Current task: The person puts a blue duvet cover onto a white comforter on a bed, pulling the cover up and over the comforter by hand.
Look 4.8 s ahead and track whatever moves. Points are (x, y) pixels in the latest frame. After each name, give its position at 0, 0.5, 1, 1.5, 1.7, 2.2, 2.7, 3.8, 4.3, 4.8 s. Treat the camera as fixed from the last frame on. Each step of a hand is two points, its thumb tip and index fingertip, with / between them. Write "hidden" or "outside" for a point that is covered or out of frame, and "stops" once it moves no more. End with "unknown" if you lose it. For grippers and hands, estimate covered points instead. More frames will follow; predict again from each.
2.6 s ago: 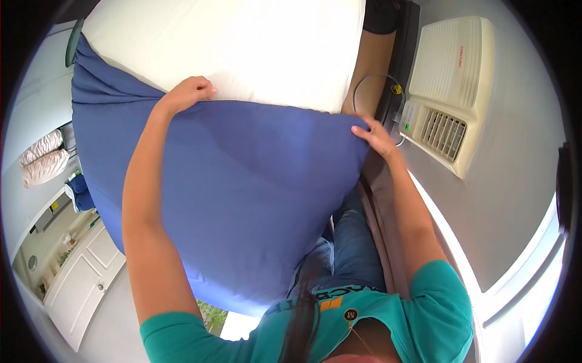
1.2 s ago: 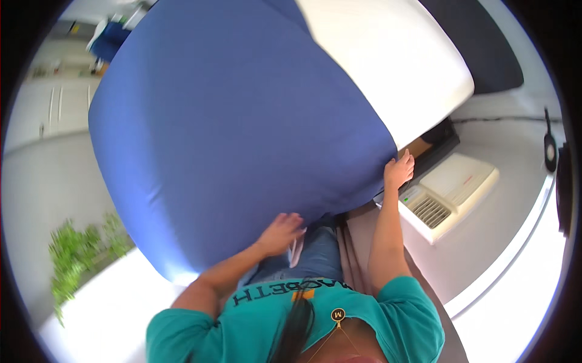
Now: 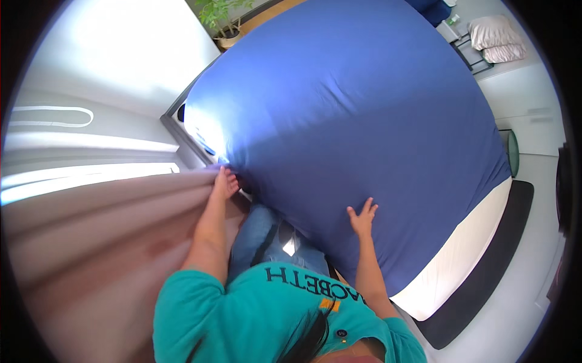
brown curtain: (105, 250) (158, 243) (87, 234) (72, 272) (90, 263) (195, 183) stops
left hand: (222, 168)/(230, 173) (213, 168)/(217, 174) (148, 170)/(147, 173) (145, 203)/(143, 197) (157, 188)/(156, 183) (126, 126)/(129, 123) outside unknown
right hand: (350, 211)/(373, 201) (276, 157)/(305, 134) (278, 154)/(304, 131) (253, 127)/(273, 107) (235, 125)/(252, 102) (235, 127)/(252, 108) (247, 62)/(272, 63) (266, 52)/(282, 68) (318, 50)/(303, 59) outside/(374, 5)

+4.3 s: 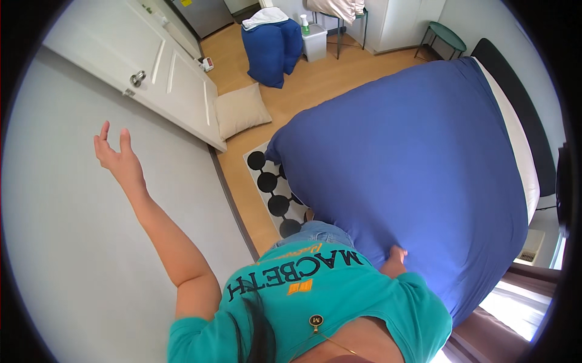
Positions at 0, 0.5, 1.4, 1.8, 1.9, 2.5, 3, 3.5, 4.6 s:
blue duvet: (414, 172) (414, 172) (414, 172) (414, 172) (414, 172) (414, 172) (476, 94) (473, 99) (460, 92)
left hand: (124, 132)/(108, 125) (179, 83)/(176, 75) (305, 14)/(310, 14) (348, 13)/(351, 14) (366, 11)/(369, 13) (438, 38)/(439, 42) (467, 66)/(474, 67) (459, 67)/(458, 67) (424, 68)/(423, 71)
right hand: (398, 246)/(402, 263) (316, 142)/(328, 137) (336, 102)/(350, 112) (392, 83)/(398, 91) (395, 88)/(400, 96) (435, 70)/(436, 76) (447, 72)/(449, 84) (438, 77)/(440, 84) (447, 55)/(449, 59)

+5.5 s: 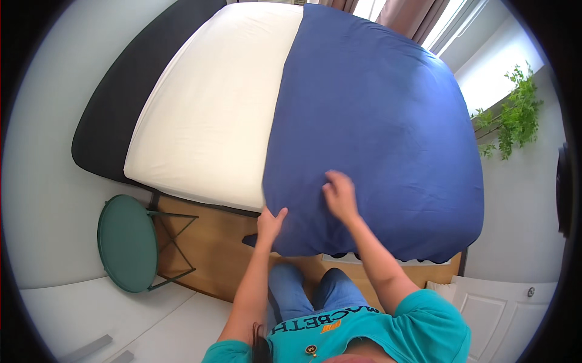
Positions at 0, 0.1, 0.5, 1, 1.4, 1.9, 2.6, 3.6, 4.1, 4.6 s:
blue duvet: (373, 136) (374, 136) (353, 142) (353, 148) (353, 147) (357, 152) (357, 159) (355, 156) stops
left hand: (275, 206)/(270, 205) (278, 210)/(275, 205) (266, 212)/(260, 207) (265, 236)/(258, 220) (256, 221)/(250, 210) (269, 235)/(271, 215) (259, 231)/(259, 217) (276, 227)/(266, 215) (269, 242)/(276, 233) (249, 225)/(249, 210)
right hand: (327, 186)/(328, 174) (362, 171)/(371, 162) (370, 166)/(383, 158) (356, 223)/(357, 211) (371, 238)/(377, 230) (401, 238)/(399, 226) (394, 261)/(397, 257) (382, 360)/(363, 358) (344, 265)/(348, 254) (342, 248)/(343, 243)

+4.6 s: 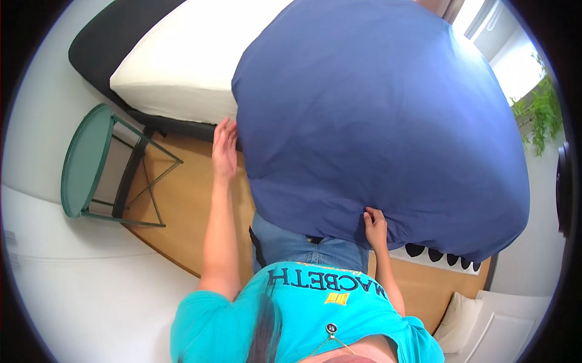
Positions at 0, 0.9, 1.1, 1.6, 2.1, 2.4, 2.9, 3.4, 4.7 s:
blue duvet: (377, 123) (372, 119) (365, 111) (374, 115) (366, 110) (369, 111) (368, 114) (360, 133) (373, 136)
left hand: (223, 131)/(231, 118) (216, 111)/(227, 108) (234, 92)/(242, 93) (229, 88)/(231, 86) (286, 33)/(288, 43) (281, 48)/(279, 62) (245, 114)/(251, 120) (250, 165)/(244, 160) (263, 164)/(270, 163)
right hand: (365, 214)/(366, 208) (355, 211)/(354, 207) (349, 208)/(349, 203) (348, 215)/(348, 210) (340, 218)/(341, 212) (347, 219)/(348, 214) (349, 216)/(350, 212) (358, 203)/(357, 215) (422, 214)/(413, 205)

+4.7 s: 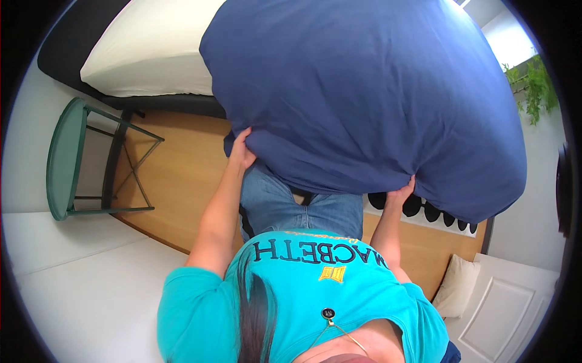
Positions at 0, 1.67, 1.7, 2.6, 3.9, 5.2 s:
blue duvet: (364, 95) (358, 97) (358, 99) (359, 82) (366, 81) (366, 89)
left hand: (250, 129)/(258, 128) (261, 152)/(275, 145) (256, 149)/(270, 143) (212, 107)/(221, 97) (241, 115)/(240, 114) (247, 114)/(258, 109)
right hand: (419, 177)/(409, 167) (381, 161)/(363, 152) (384, 162)/(366, 153) (406, 160)/(397, 154) (409, 171)/(397, 164) (406, 161)/(399, 156)

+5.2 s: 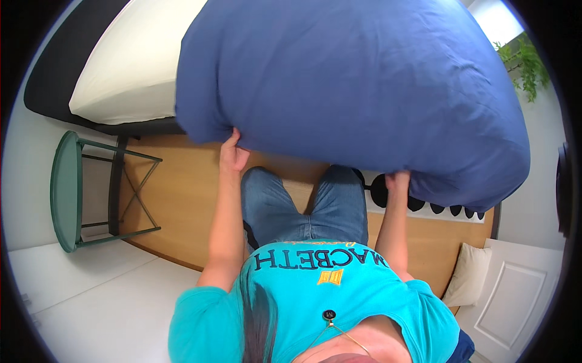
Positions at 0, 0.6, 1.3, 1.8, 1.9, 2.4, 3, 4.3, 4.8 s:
left hand: (234, 128)/(245, 121) (311, 156)/(312, 140) (294, 144)/(301, 131) (311, 158)/(318, 142) (310, 156)/(317, 141) (309, 146)/(313, 135) (309, 156)/(311, 147) (262, 136)/(265, 127) (227, 134)/(231, 118)
right hand: (405, 155)/(398, 151) (395, 167)/(394, 160) (339, 145)/(347, 138) (346, 152)/(348, 144) (345, 158)/(348, 149) (333, 142)/(341, 134) (336, 153)/(340, 142) (281, 147)/(285, 129) (250, 147)/(244, 123)

